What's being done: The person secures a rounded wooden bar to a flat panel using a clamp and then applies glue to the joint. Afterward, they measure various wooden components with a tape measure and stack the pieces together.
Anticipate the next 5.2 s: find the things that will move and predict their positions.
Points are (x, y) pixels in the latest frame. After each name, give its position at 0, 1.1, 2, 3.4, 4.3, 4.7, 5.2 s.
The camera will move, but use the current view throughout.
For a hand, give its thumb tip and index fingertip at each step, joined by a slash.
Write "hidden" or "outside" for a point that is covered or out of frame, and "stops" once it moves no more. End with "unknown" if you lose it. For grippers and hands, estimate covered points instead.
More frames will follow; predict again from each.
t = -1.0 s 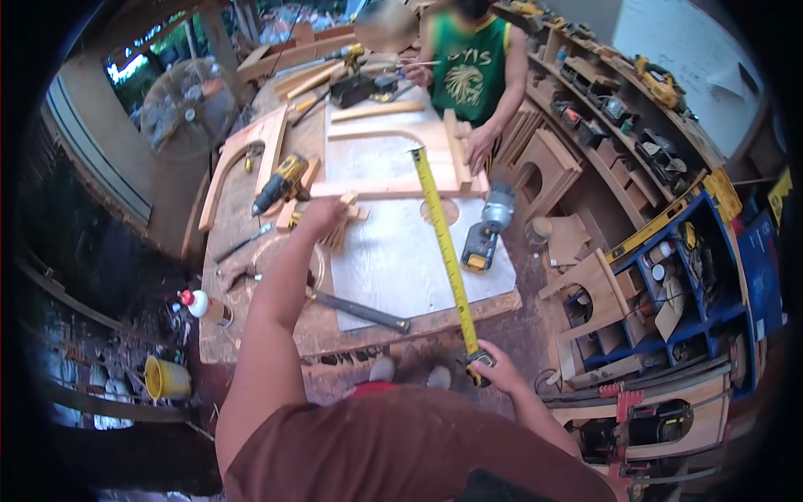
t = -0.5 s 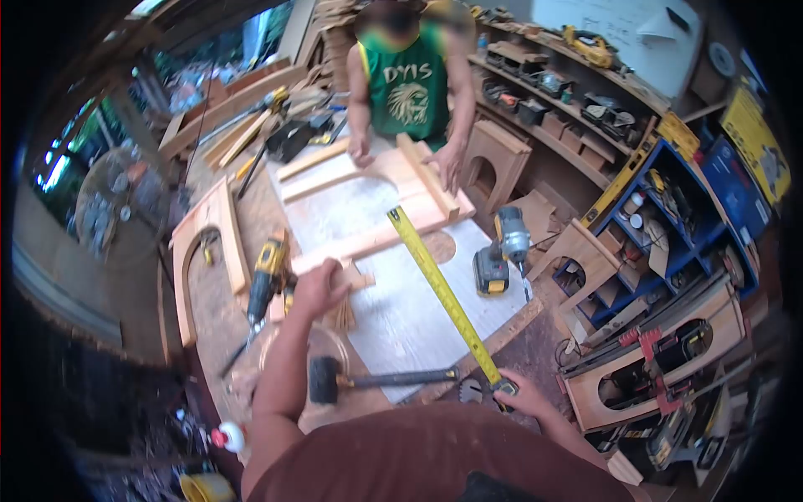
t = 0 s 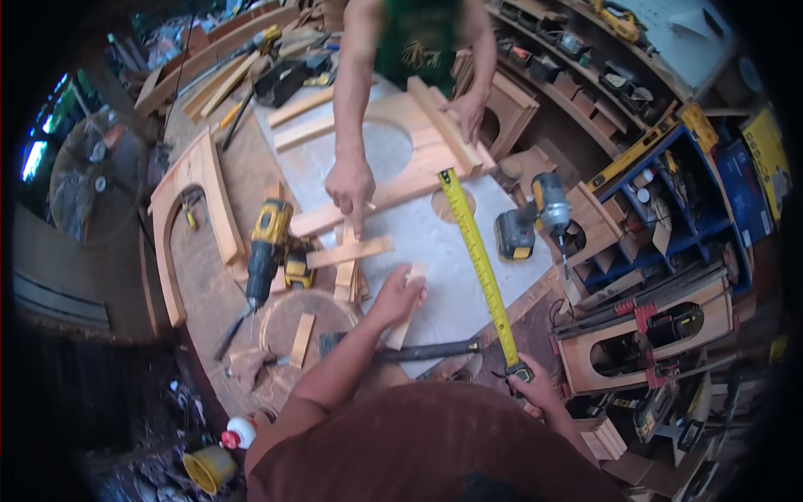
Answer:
yellow tape measure: (518, 373) (572, 358) (588, 347) (577, 355) (586, 448) (641, 480) (654, 436)
short flat wooden strip: (406, 306) (405, 294) (416, 295) (419, 296) (421, 299) (459, 357) (433, 459)
left hand: (422, 276)/(422, 274) (406, 243)/(431, 255) (423, 255)/(436, 267) (426, 261)/(437, 273) (439, 269)/(445, 284) (478, 341)/(471, 336) (441, 458)/(437, 459)
right hand: (510, 378)/(517, 355) (566, 363)/(570, 338) (580, 354)/(588, 329) (568, 361)/(579, 339) (577, 451)/(591, 434) (633, 486)/(642, 475) (653, 439)/(653, 434)

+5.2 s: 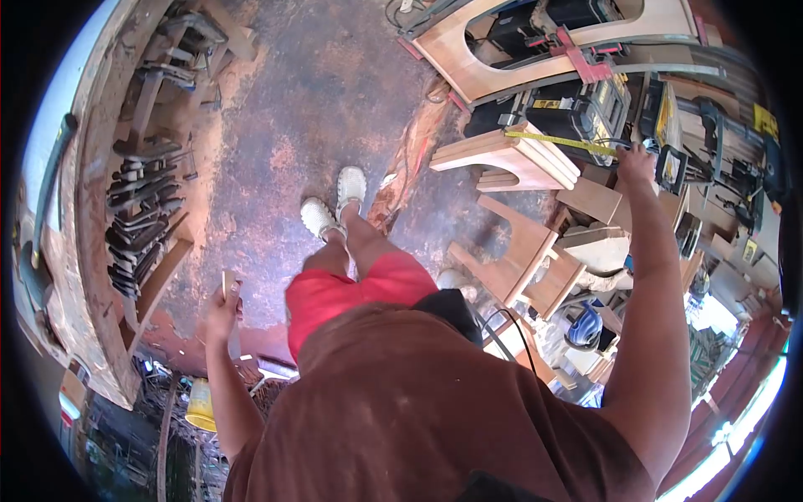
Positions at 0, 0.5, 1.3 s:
yellow tape measure: (625, 153) (627, 137) (609, 146)
short flat wooden strip: (228, 289) (321, 345) (335, 350)
left hand: (235, 282)/(240, 283) (322, 332)/(326, 339) (340, 345)/(343, 347)
right hand: (625, 158)/(621, 149) (631, 145)/(622, 125) (609, 160)/(612, 135)

